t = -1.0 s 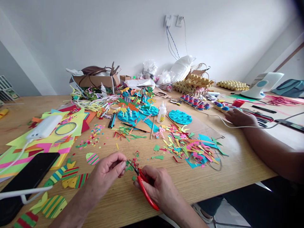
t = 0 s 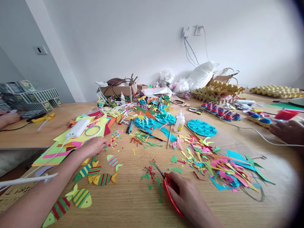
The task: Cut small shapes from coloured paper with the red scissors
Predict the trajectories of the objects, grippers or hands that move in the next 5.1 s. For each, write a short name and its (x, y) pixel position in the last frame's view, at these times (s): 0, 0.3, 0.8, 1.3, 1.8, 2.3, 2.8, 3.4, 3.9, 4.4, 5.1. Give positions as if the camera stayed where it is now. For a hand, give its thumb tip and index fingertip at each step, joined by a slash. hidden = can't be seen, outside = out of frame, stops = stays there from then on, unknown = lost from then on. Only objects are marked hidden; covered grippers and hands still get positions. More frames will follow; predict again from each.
red scissors: (168, 188) (173, 186) (179, 188) (188, 194) (182, 200) (196, 193) (200, 193) (178, 172) (169, 175) (173, 192) (171, 202)
green paper scrap: (175, 170) (175, 170) (175, 170) (175, 170) (175, 170) (175, 170) (181, 164) (165, 164) (155, 171) (146, 156) (164, 168)
small heap of green and red paper clippings: (149, 172) (149, 172) (149, 172) (150, 166) (153, 160) stops
left hand: (108, 146)/(109, 142) (113, 145)/(113, 149) outside/(166, 204) (141, 203)/(154, 194) (151, 172)/(149, 179) (177, 172)/(179, 170) (178, 165)/(183, 171) (167, 167)/(169, 169) (154, 170)/(154, 175) (146, 158)/(144, 160) (164, 168)/(161, 171)
right hand: (167, 183)/(169, 190) (167, 179)/(172, 189) (174, 180)/(181, 189) (181, 183)/(188, 193) (177, 192)/(180, 199) (185, 183)/(191, 193) (187, 181)/(191, 189) (164, 171)/(171, 167) (153, 178)/(163, 173) (162, 180)/(165, 187) (162, 189)/(169, 199)

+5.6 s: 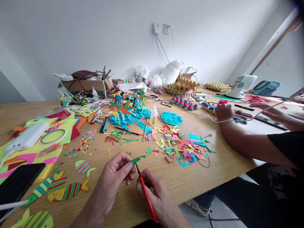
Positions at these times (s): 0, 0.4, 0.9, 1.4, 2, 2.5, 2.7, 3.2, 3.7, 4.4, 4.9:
red scissors: (145, 191) (147, 193) (155, 197) (161, 179) (147, 169) (137, 192) (137, 190) (138, 190) (138, 191) stops
green paper scrap: (136, 160) (140, 162) (149, 165) (142, 169) (133, 167) (126, 160) (128, 161) (130, 163) (129, 164) (125, 163) (127, 167)
left hand: (137, 162)/(133, 165) (140, 164)/(135, 167) (149, 168)/(145, 169) (144, 168)/(141, 171) (136, 169)/(134, 175) (128, 162)/(127, 165) (130, 163)/(130, 167) (131, 165)/(131, 171) (129, 164)/(129, 170) (126, 162)/(126, 165) (128, 168)/(127, 175)
right hand: (136, 182)/(142, 190) (139, 185)/(145, 193) (147, 188)/(153, 200) (147, 176)/(151, 173) (137, 167)/(140, 165) (130, 185)/(135, 188) (129, 181)/(134, 186) (129, 179)/(140, 188) (131, 184)/(140, 192) (130, 185)/(142, 192) (131, 189)/(140, 194)

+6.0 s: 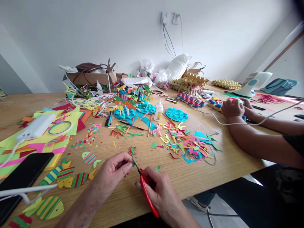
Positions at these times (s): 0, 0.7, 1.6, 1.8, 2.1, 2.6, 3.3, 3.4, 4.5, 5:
red scissors: (145, 188) (145, 184) (144, 183) (144, 183) (144, 183) (146, 176) (144, 161) (146, 160) (141, 183) (140, 183)
green paper scrap: (133, 163) (131, 159) (133, 159) (133, 159) (133, 159) (132, 161) (134, 164) (134, 163) (129, 157) (130, 158)
left hand: (133, 164)/(132, 169) (131, 158)/(131, 161) (135, 160)/(134, 164) (136, 160)/(135, 163) (135, 159)/(134, 162) (133, 162)/(131, 164) (133, 163)/(133, 170) (133, 162)/(134, 168) (129, 158)/(131, 164) (130, 159)/(130, 167)
right hand: (138, 183)/(147, 188) (136, 178)/(143, 185) (133, 175)/(144, 184) (134, 175)/(145, 185) (133, 176)/(147, 186) (136, 174)/(145, 177) (136, 163)/(141, 161) (136, 163)/(141, 159) (133, 177)/(138, 182) (132, 176)/(141, 182)

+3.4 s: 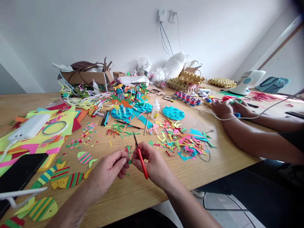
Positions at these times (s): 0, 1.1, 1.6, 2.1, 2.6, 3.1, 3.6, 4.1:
red scissors: (141, 158) (135, 181) (134, 181) (135, 182) (136, 183) (136, 180) (147, 175) (156, 171)
green paper scrap: (129, 161) (124, 155) (125, 157) (125, 159) (122, 160) (120, 158) (81, 136) hidden
left hand: (128, 160)/(130, 166) (124, 157)/(125, 162) (125, 158)/(125, 166) (124, 159)/(125, 168) (122, 159)/(122, 166) (120, 157)/(119, 165) (81, 138)/(79, 143) (80, 140)/(78, 145)
right hand: (131, 161)/(136, 157) (128, 175)/(133, 180) (126, 175)/(136, 180) (128, 176)/(137, 183) (129, 179)/(139, 185) (128, 177)/(139, 181) (141, 167)/(147, 173) (150, 164)/(154, 168)

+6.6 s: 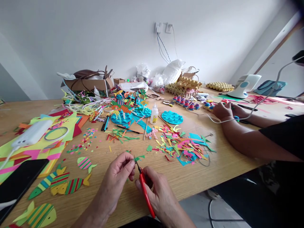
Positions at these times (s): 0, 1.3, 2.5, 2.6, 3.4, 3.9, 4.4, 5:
red scissors: (144, 188) (142, 187) (141, 168) (139, 167) (141, 180) (136, 190) stops
narrow green paper offcut: (139, 158) (129, 161) (128, 169) (127, 169) (122, 162) stops
left hand: (137, 161)/(136, 167) (129, 160)/(128, 165) (126, 168)/(125, 174) (126, 169)/(126, 176) (122, 163)/(122, 170) stops
right hand: (136, 178)/(144, 187) (134, 181)/(144, 189) (131, 171)/(135, 167) (130, 170)/(133, 168) (130, 172)/(135, 178) (126, 183)/(131, 190) (124, 179)/(130, 189) (126, 184)/(136, 191)

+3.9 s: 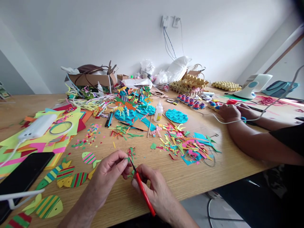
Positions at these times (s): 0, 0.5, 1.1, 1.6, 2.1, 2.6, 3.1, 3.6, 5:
narrow green paper offcut: (129, 160) (130, 160) (128, 160) (127, 160) (127, 160) (129, 162) (128, 161) (126, 161) (114, 155)
left hand: (128, 160)/(131, 167) (130, 160)/(132, 168) (128, 161)/(130, 167) (127, 160)/(128, 166) (128, 161)/(130, 166) (131, 163)/(131, 169) (128, 161)/(129, 167) (125, 161)/(127, 165) (115, 155)/(112, 159)
right hand: (132, 180)/(136, 187) (130, 176)/(136, 186) (132, 181)/(142, 188) (131, 182)/(143, 189) (131, 181)/(142, 188) (131, 180)/(141, 188) (131, 180)/(143, 188) (131, 181)/(142, 189) (140, 174)/(146, 182)

